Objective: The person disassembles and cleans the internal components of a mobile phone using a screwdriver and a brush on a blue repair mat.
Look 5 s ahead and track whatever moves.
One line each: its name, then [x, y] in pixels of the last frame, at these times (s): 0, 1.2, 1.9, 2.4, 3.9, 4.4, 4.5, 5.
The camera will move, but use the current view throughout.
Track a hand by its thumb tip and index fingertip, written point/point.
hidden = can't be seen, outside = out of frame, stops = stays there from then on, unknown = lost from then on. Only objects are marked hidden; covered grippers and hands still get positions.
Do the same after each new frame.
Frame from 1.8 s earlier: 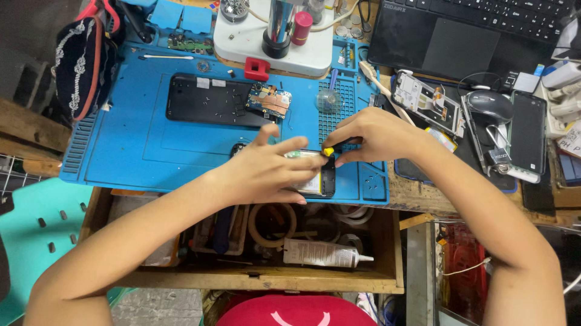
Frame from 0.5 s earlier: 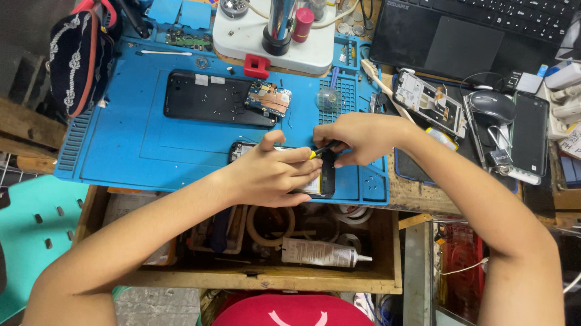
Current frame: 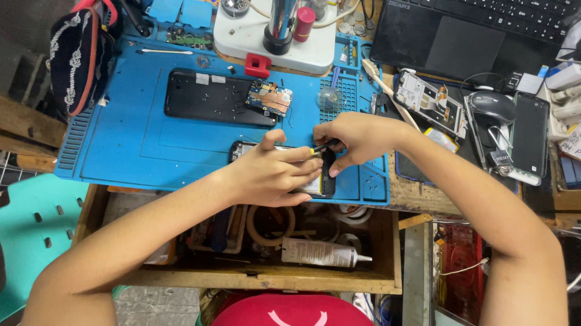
black screwdriver with yellow cap: [327, 146] [328, 155] [325, 149] [335, 143] [434, 104] [417, 102] [401, 114] [390, 145]
black plastic speaker cover: [329, 177] [329, 174] [329, 171] [329, 172] [396, 137] [388, 137] stops
right hand: [333, 177]/[322, 147] [327, 201]/[329, 147] [325, 203]/[323, 147] [324, 193]/[329, 149] [409, 118]/[409, 118] [414, 106]/[393, 116] [393, 115]/[373, 117] [378, 141]/[376, 120]

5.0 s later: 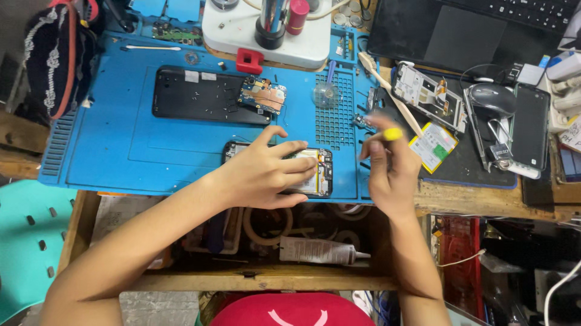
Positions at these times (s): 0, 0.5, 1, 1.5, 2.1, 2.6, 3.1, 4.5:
black screwdriver with yellow cap: [385, 141] [342, 178] [351, 157] [335, 158] [327, 159] [348, 160] [328, 168] [337, 167]
left hand: [301, 199]/[309, 170] [301, 201]/[311, 171] [301, 201]/[309, 171] [300, 200]/[311, 172] [301, 200]/[310, 172] [301, 200]/[311, 172] [300, 200]/[296, 179] [299, 200]/[308, 173]
right hand: [372, 138]/[371, 116] [338, 182]/[346, 175] [333, 168]/[333, 156] [331, 172]/[330, 160] [329, 169]/[334, 160] [328, 187]/[334, 149] [336, 191]/[318, 127] [332, 186]/[322, 120]

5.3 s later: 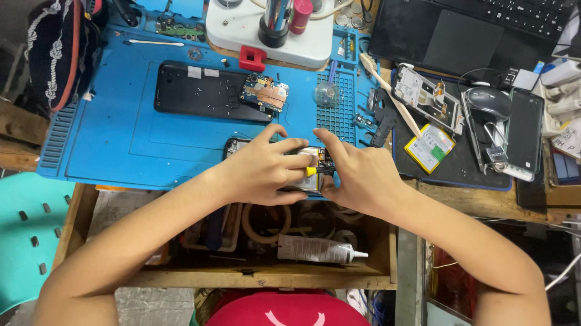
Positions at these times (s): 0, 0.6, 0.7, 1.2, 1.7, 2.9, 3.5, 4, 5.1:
black screwdriver with yellow cap: [327, 169] [359, 151] [359, 152] [372, 151] [393, 158] [363, 172] stops
left hand: [300, 197]/[299, 175] [299, 197]/[312, 168] [299, 197]/[313, 169] [320, 185]/[324, 162] [322, 184]/[325, 167] [333, 179]/[348, 150] [332, 178]/[349, 148] [331, 178]/[348, 147] [323, 172]/[351, 142]
right hand: [327, 181]/[320, 129] [332, 180]/[338, 144] [335, 182]/[339, 148] [345, 179]/[348, 144] [361, 169]/[369, 141] [332, 197]/[350, 130] [331, 194]/[349, 129] stops

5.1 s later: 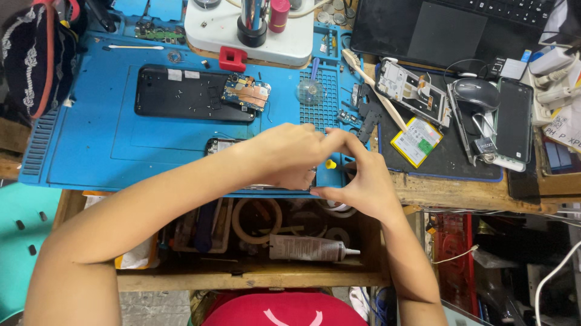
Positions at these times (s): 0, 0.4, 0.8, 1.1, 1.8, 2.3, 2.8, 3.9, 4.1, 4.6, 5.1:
black screwdriver with yellow cap: [346, 167] [346, 165] [345, 166] [345, 165] [344, 165] [344, 166] [332, 156] [323, 169] [323, 168] [325, 169] [328, 180]
left hand: [308, 171]/[333, 140] [299, 176]/[306, 153] [299, 177]/[303, 153] [296, 192]/[303, 152] [290, 193]/[300, 150] [289, 196]/[298, 154] [283, 197]/[302, 150] [283, 199]/[290, 156] [283, 199]/[293, 154] [281, 200]/[293, 158] [280, 195]/[296, 154]
right hand: [315, 190]/[328, 130] [313, 192]/[326, 128] [313, 193]/[327, 128] [313, 193]/[327, 127] [313, 193]/[328, 128] [313, 193]/[323, 136] [315, 178]/[315, 139] [316, 178]/[307, 130] [315, 177]/[308, 126] [316, 180]/[308, 127] [321, 177]/[315, 155]

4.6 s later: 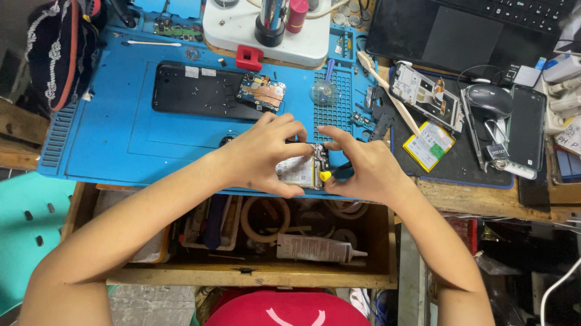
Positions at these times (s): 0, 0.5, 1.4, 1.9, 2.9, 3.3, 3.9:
black screwdriver with yellow cap: [340, 169] [342, 180] [339, 199] stops
right hand: [329, 180]/[324, 126] [334, 177]/[330, 155] [331, 172]/[333, 166] stops

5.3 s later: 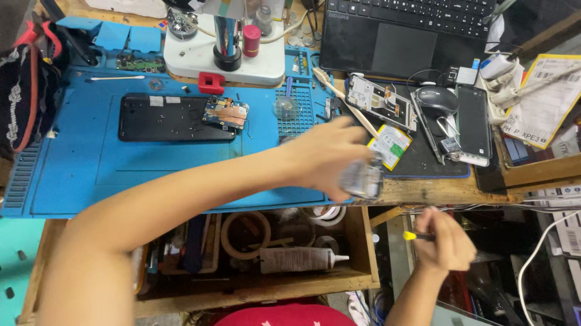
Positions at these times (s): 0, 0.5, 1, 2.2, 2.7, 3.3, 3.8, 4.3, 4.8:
black screwdriver with yellow cap: [425, 237] [494, 262] [476, 248] [425, 205] [448, 143] [318, 216] [310, 209] [312, 204] [310, 203]
opened phone with silver battery: [338, 168] [447, 150] [451, 136] [430, 126] stops
small charging circuit board: [429, 207] [505, 226] [484, 211] [413, 170] [416, 120] [301, 174] [288, 166] stops
silver phone frame with orange flex cable: [381, 101] [381, 101] [381, 101] [362, 107] [351, 101] [260, 176] [245, 176] stops
left hand: [337, 199]/[368, 158] [443, 166]/[466, 147] [446, 156]/[468, 122] [350, 117]/[376, 73] [327, 121]/[367, 66] [243, 204]/[249, 149] [245, 205]/[244, 156] [267, 196]/[270, 169] [268, 199]/[276, 171]
right hand: [434, 205]/[437, 208] [508, 239]/[510, 238] [490, 227]/[491, 223] [422, 174]/[426, 176] [433, 122]/[432, 124] [311, 186]/[314, 182] [304, 185]/[298, 174] [301, 183]/[299, 173] [306, 188]/[297, 175]

